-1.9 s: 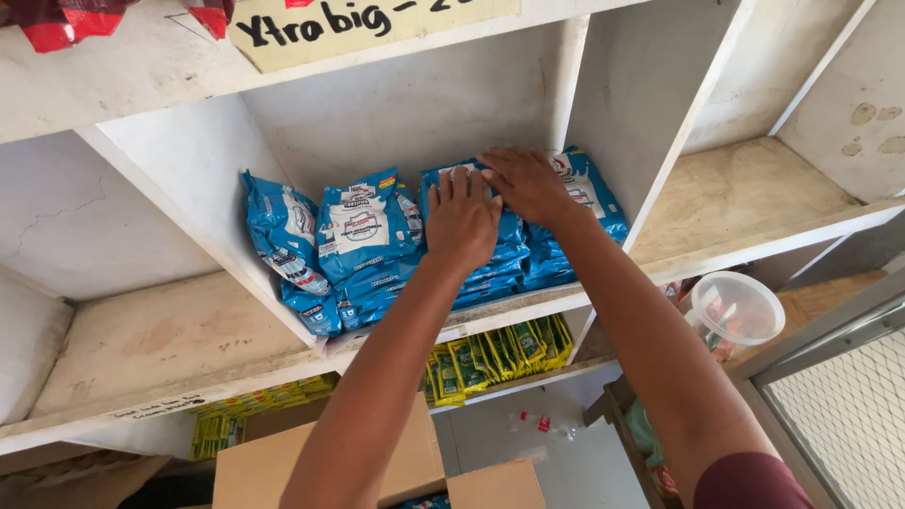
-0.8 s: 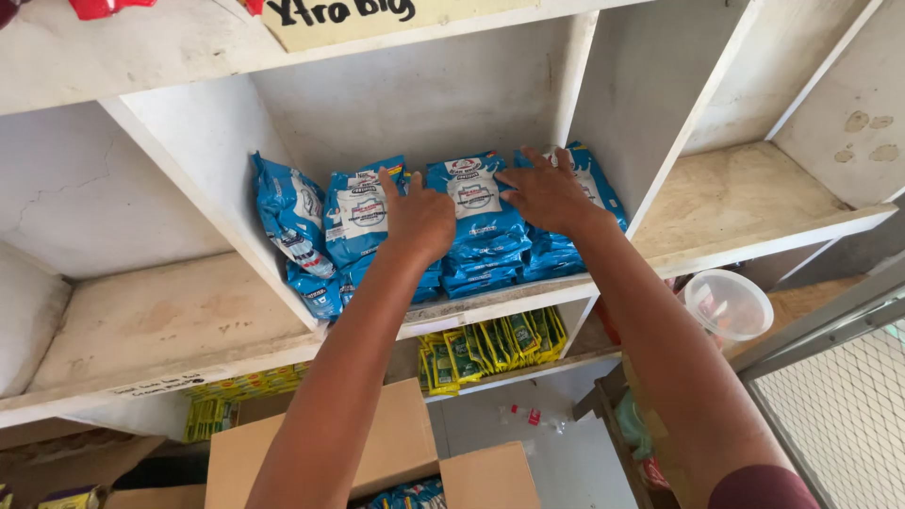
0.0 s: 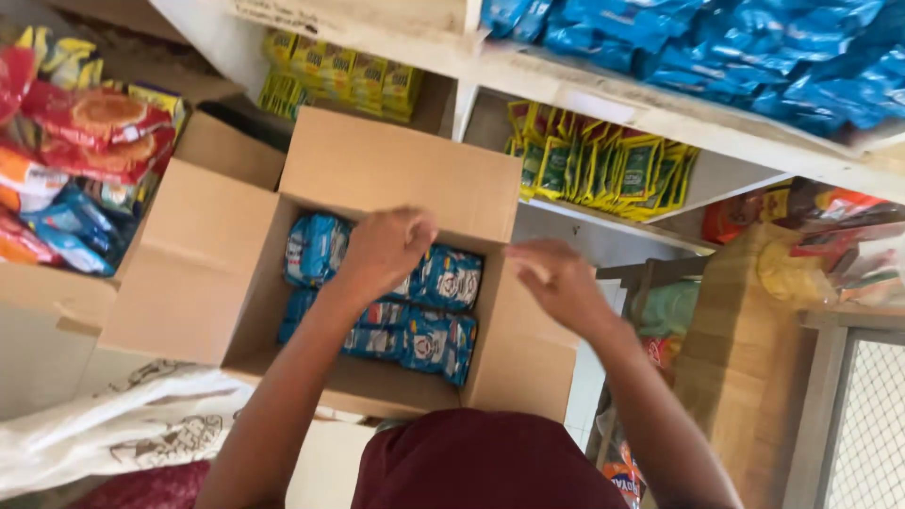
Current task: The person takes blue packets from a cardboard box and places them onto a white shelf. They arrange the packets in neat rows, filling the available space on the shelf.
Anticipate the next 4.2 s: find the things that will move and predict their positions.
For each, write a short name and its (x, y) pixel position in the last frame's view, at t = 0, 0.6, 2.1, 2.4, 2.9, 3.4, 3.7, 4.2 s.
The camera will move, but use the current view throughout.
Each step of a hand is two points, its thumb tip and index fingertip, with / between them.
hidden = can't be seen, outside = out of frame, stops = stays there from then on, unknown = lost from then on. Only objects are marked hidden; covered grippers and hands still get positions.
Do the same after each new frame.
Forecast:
blue Bear Brand milk packet: (438, 346) (413, 362) (369, 354) (361, 369) (376, 341) (371, 347) (357, 360) (357, 374)
left hand: (431, 236)/(433, 232) (457, 363)/(439, 360) (355, 305)/(362, 288) (355, 303)/(362, 296) (338, 335)/(375, 329) (370, 354)/(368, 329) (355, 395)/(358, 346) (352, 401)/(352, 340)
right hand: (516, 270)/(510, 251) (456, 343)/(453, 330) (405, 369)/(401, 309) (393, 385)/(386, 346) (405, 335)/(404, 332) (393, 331)/(403, 353) (389, 364)/(385, 342) (388, 421)/(393, 346)

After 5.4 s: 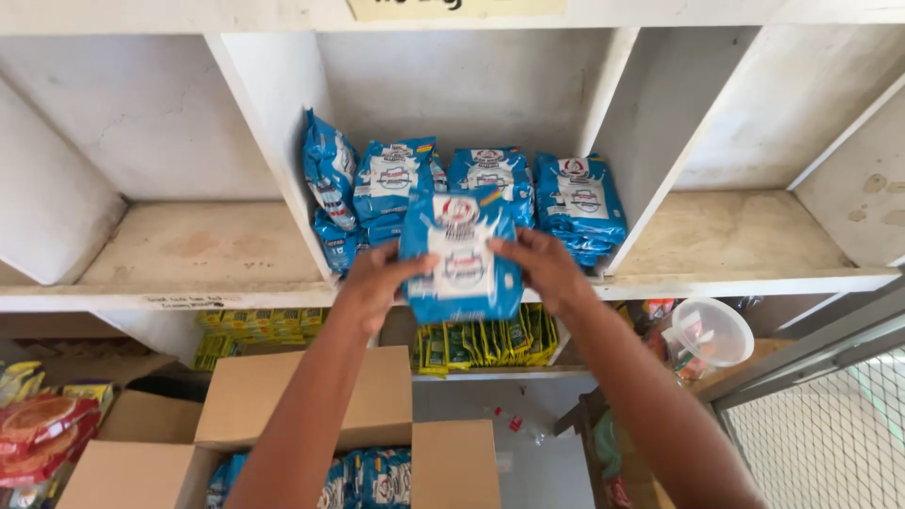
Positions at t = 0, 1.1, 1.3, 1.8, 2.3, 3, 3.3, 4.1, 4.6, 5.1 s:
blue Bear Brand milk packet: (461, 257) (485, 170) (485, 172) (477, 170) (477, 175) (474, 172) (484, 198) stops
blue Bear Brand milk packet: (226, 481) (226, 481) (226, 481) (226, 481) (226, 481) (226, 481) (226, 481) (226, 481) (233, 495) outside
left hand: (431, 263)/(425, 251) (444, 172)/(440, 170) (444, 171)/(439, 168) (490, 163)/(478, 134) (495, 166)/(484, 138) (498, 164)/(494, 140) (491, 154)/(483, 124) outside (244, 505)/(205, 498) outside/(233, 499)
right hand: (493, 245)/(489, 243) (520, 163)/(523, 158) (520, 162)/(524, 157) (498, 154)/(495, 136) (503, 155)/(500, 134) (512, 174)/(502, 154) (520, 170)/(513, 147) outside outside outside

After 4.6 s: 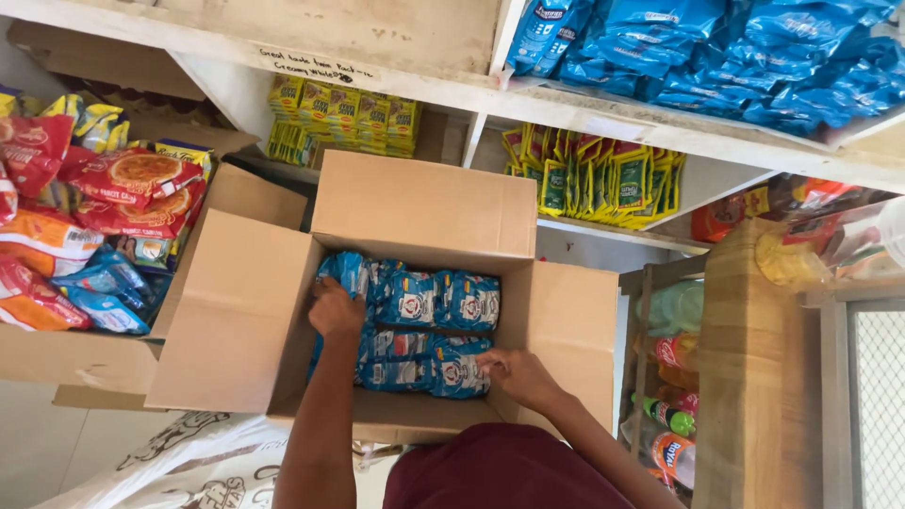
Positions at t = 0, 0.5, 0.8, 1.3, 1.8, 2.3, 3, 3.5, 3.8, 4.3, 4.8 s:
blue Bear Brand milk packet: (344, 281) (375, 303) (421, 315) (468, 333) (474, 360) (484, 363) (486, 354) (474, 346) (476, 333) (454, 311) (454, 314)
left hand: (360, 296)/(325, 281) (360, 305)/(352, 288) (384, 322)/(388, 306) (408, 352)/(403, 329) (452, 363)/(449, 307) (472, 381)/(470, 330) (457, 375)/(468, 323) (453, 360)/(460, 316) (459, 324)/(465, 305) (427, 295)/(441, 280) (429, 297)/(439, 282)
right hand: (484, 367)/(477, 359) (478, 354)/(472, 341) (485, 317)/(469, 313) (486, 331)/(491, 314) (477, 348)/(468, 328) (496, 309)/(500, 307) (523, 253)/(540, 261) (515, 292)/(511, 299) (522, 272)/(514, 267) (495, 357)/(515, 343) (514, 357)/(522, 350)

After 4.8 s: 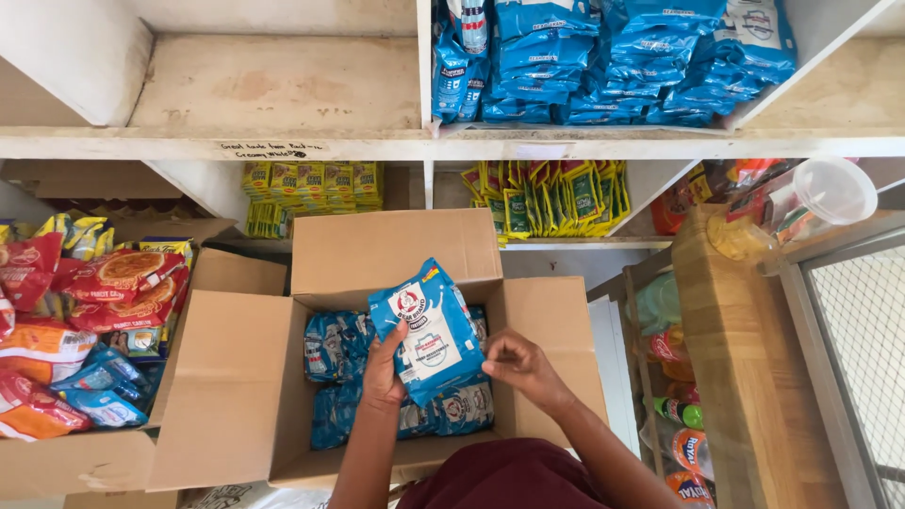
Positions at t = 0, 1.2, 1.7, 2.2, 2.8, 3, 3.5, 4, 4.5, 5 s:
blue Bear Brand milk packet: (427, 334) (502, 306) (478, 310) (464, 314) (638, 196) (785, 35) outside outside (760, 16) outside
left hand: (402, 323)/(410, 309) (506, 380)/(475, 350) (453, 372)/(443, 379) (455, 323)/(430, 289) (614, 186)/(601, 169) (744, 28)/(726, 23) outside outside outside outside
right hand: (487, 361)/(494, 354) (553, 292)/(498, 281) (507, 297)/(482, 287) (494, 296)/(485, 283) (707, 187)/(677, 169) (895, 52)/(854, 28) outside (852, 6)/outside (774, 86)/(790, 70) (822, 21)/outside

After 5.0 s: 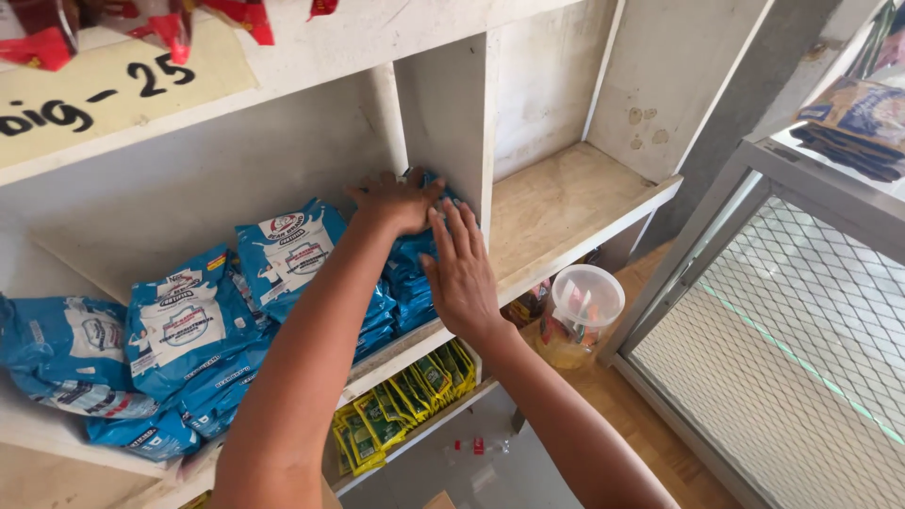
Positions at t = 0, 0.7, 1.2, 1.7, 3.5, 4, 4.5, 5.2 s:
left hand: (440, 185)/(419, 168) (422, 248)/(373, 211) (407, 265)/(373, 207) (372, 250)/(343, 216) outside outside outside outside
right hand: (431, 256)/(434, 216) (437, 210)/(435, 164) (412, 233)/(420, 196) (403, 245)/(414, 209) outside outside outside outside

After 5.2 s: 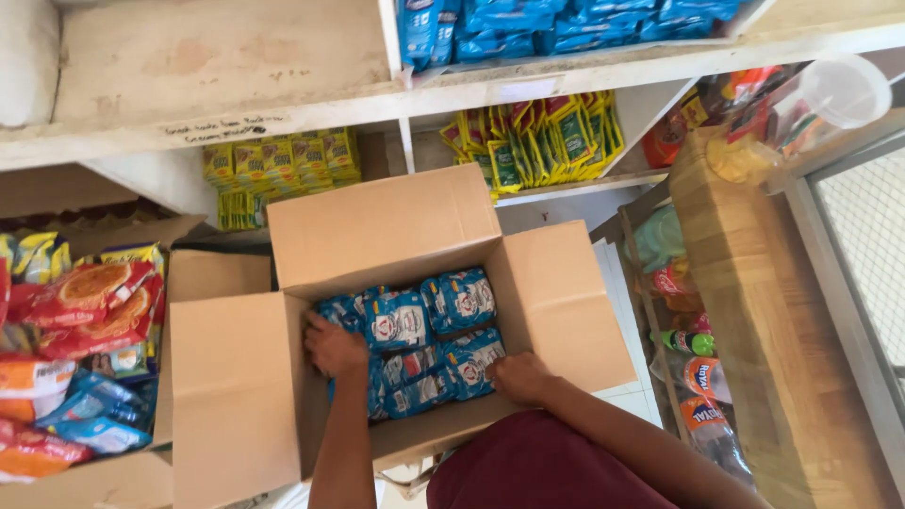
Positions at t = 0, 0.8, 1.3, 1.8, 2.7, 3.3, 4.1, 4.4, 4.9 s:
blue Bear Brand milk packet: (341, 322) (368, 318) (490, 344) (452, 296) (454, 346) (466, 347) (476, 365) (453, 360) (436, 358)
left hand: (354, 334)/(314, 314) (329, 321)/(334, 314) (432, 299)/(453, 284) (441, 327)/(436, 308) (456, 382)/(420, 330) (469, 393)/(422, 324) (470, 414)/(438, 334) (446, 402)/(415, 337) (420, 380)/(386, 352)
right hand: (495, 386)/(492, 379) (474, 311)/(460, 318) (491, 320)/(447, 345) (468, 316)/(480, 287) (474, 281)/(477, 284) (478, 272)/(470, 283) (457, 304)/(458, 299) (448, 320)/(439, 298) (441, 299)/(426, 304)

